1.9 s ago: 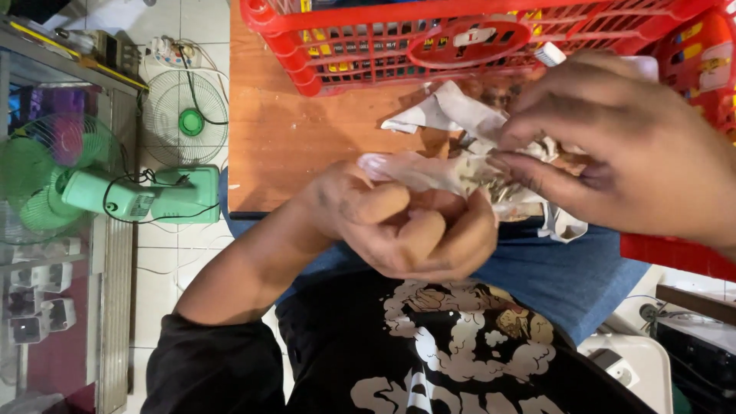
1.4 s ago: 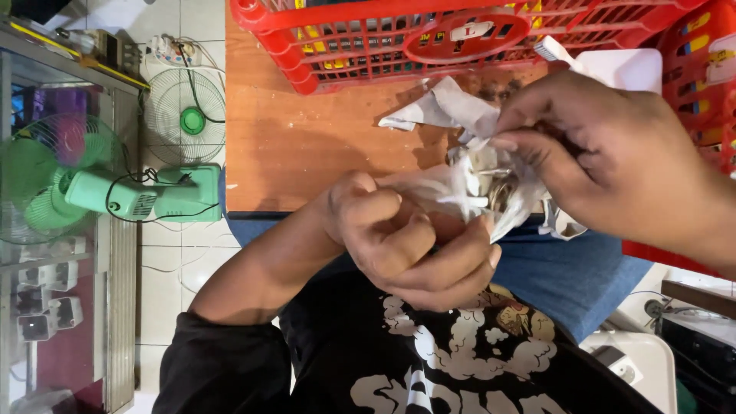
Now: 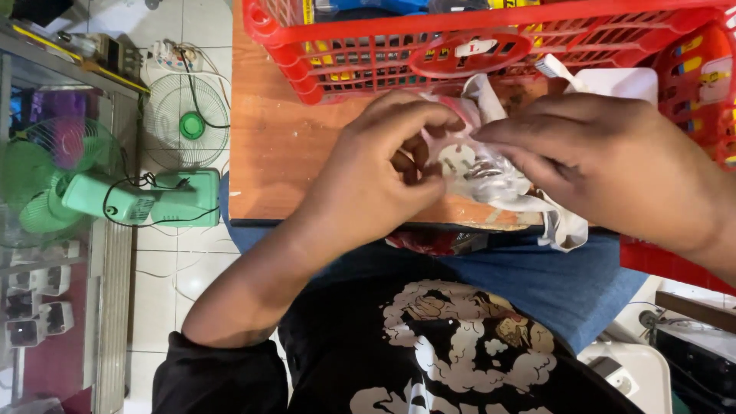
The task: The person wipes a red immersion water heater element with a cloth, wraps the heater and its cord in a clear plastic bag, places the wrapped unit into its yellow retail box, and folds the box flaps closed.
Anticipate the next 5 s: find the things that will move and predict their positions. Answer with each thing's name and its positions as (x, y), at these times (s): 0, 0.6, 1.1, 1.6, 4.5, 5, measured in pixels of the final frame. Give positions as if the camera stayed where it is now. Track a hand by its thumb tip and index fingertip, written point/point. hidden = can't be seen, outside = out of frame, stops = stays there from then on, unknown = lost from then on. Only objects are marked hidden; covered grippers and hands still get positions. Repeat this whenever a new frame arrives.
red immersion heater in clear plastic bag: (477, 167) (475, 148) (497, 132) (491, 139) hidden hidden
left hand: (454, 189)/(453, 132) (400, 139)/(445, 124) (443, 103)/(439, 68) (457, 94)/(444, 76) unknown
right hand: (503, 156)/(486, 140) (504, 130)/(509, 117) (543, 98)/(548, 56) (520, 139)/(521, 86) unknown

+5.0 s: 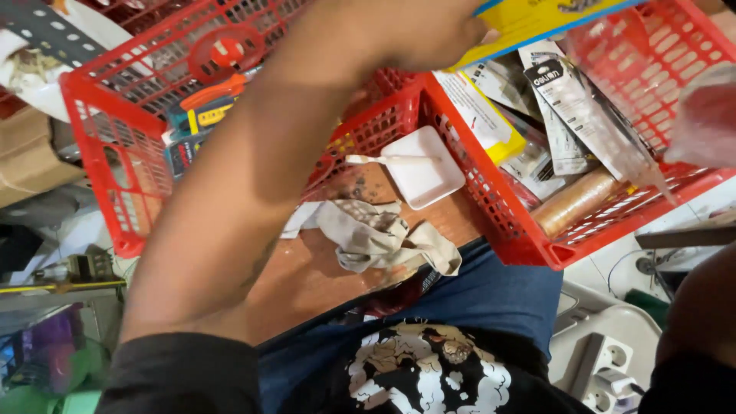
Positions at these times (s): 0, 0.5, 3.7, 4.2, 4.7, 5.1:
red immersion heater in clear plastic bag: hidden (579, 116) (424, 131) (417, 284) (374, 283) (348, 283)
yellow Sinseki retail box: (535, 23) (381, 160) (350, 264) (362, 271) (350, 271) (346, 238)
left hand: (483, 36)/(471, 23) (331, 267)/(315, 166) (301, 362)/(265, 293) (296, 371)/(273, 295) (295, 369)/(273, 291) (314, 334)/(262, 271)

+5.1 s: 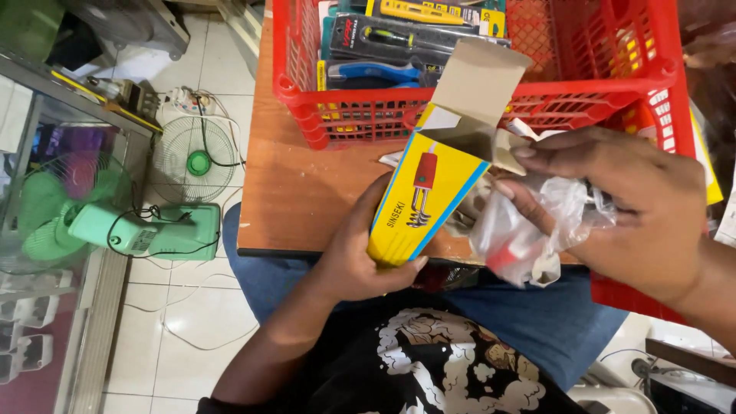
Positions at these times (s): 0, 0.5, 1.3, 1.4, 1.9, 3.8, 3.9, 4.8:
red immersion heater in clear plastic bag: (531, 228) (545, 229) (565, 248) (551, 260) (545, 263) (562, 211) (568, 205) (620, 152)
yellow Sinseki retail box: (428, 193) (446, 198) (468, 176) (463, 175) (469, 183) (442, 160) (431, 166) (444, 228)
left hand: (420, 261)/(398, 175) (422, 263)/(414, 167) (502, 215)/(464, 136) (479, 190)/(464, 117) (458, 147)/(447, 112) (476, 219)/(421, 119) (432, 209)/(398, 117) (449, 265)/(456, 181)
right hand: (501, 202)/(533, 168) (522, 202)/(548, 161) (524, 233)/(514, 198) (504, 235)/(512, 212) (494, 216)/(505, 212) (592, 195)/(588, 159) unknown

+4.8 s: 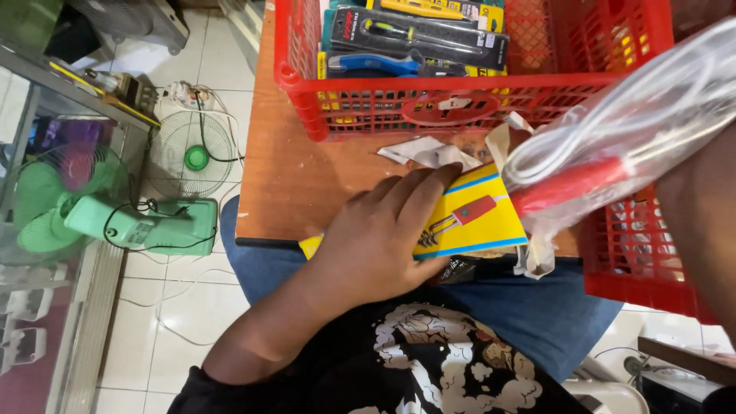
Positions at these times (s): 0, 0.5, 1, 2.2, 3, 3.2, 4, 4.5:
red immersion heater in clear plastic bag: (615, 144) (573, 147) (525, 98) (522, 90) (514, 94) (514, 96) (514, 104) (488, 85)
yellow Sinseki retail box: (443, 216) (439, 194) (414, 163) (408, 135) (419, 138) (424, 148) (436, 134) (438, 120)
left hand: (446, 254)/(455, 169) (451, 220)/(437, 145) (419, 183)/(419, 105) (419, 142)/(422, 67) (434, 168)/(432, 76) (439, 169)/(444, 90) (438, 154)/(444, 81) (445, 160)/(416, 61)
right hand: outside/(723, 35) (597, 139)/(576, 89) (550, 127)/(551, 101) (547, 103)/(561, 84) (538, 162)/(529, 131) (503, 200)/(515, 113) (642, 43)/(589, 25) (504, 203)/(514, 165)

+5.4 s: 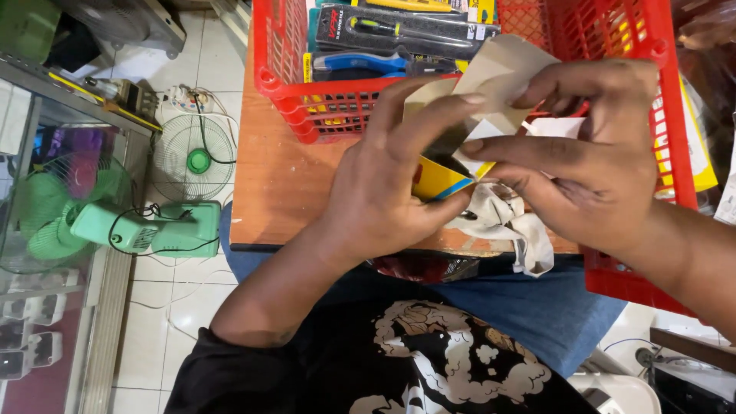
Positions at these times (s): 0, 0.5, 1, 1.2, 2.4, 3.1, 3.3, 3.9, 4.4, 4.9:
yellow Sinseki retail box: (449, 161) (458, 152) (479, 134) (481, 127) (460, 106) (466, 120) (446, 132) (444, 141) (413, 116) (440, 84)
left hand: (479, 187)/(476, 101) (480, 165)/(455, 118) (495, 163)/(476, 91) (496, 162)/(487, 84) (478, 139)/(439, 61) (482, 152)/(451, 62) (418, 197)/(384, 112) (354, 201)/(329, 153) (297, 166)/(252, 133) (347, 145)/(323, 83)
right hand: (487, 167)/(479, 142) (503, 173)/(492, 140) (602, 103)/(561, 40) (552, 109)/(527, 84) (513, 139)/(493, 96) (495, 149)/(484, 82) (493, 125)/(498, 74) (518, 119)/(527, 87) (540, 96)/(520, 85) (557, 61)/(543, 77)

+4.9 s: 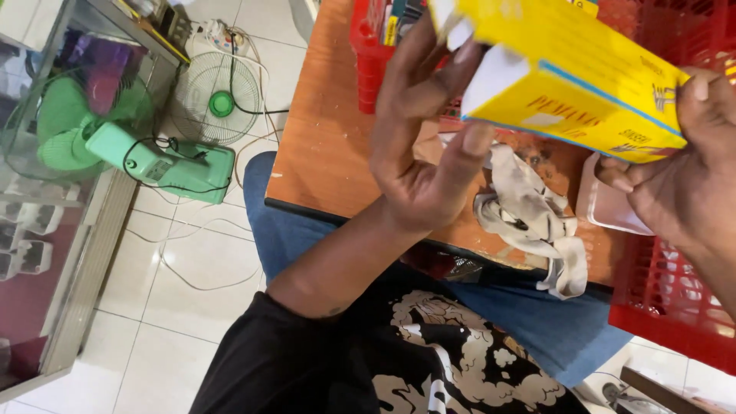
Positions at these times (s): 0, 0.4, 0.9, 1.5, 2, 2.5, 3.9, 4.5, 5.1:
yellow Sinseki retail box: (569, 80) (574, 73) (583, 61) (581, 59) (588, 63) (590, 66) (643, 79) (616, 81) (557, 124)
left hand: (473, 122)/(470, 48) (470, 81)/(467, 55) (386, 45)/(479, 33) (444, 10)/outside (465, 90)/(472, 27) (461, 85)/(443, 36) (439, 33)/(449, 62) (423, 88)/(392, 30) (415, 122)/(403, 33)
right hand: (690, 86)/(659, 100) (698, 79)/(670, 90) (711, 71)/(690, 87) (735, 70)/(699, 78) outside/(679, 82) (729, 79)/(698, 86) outside (718, 116)/outside (633, 215)/(724, 170)

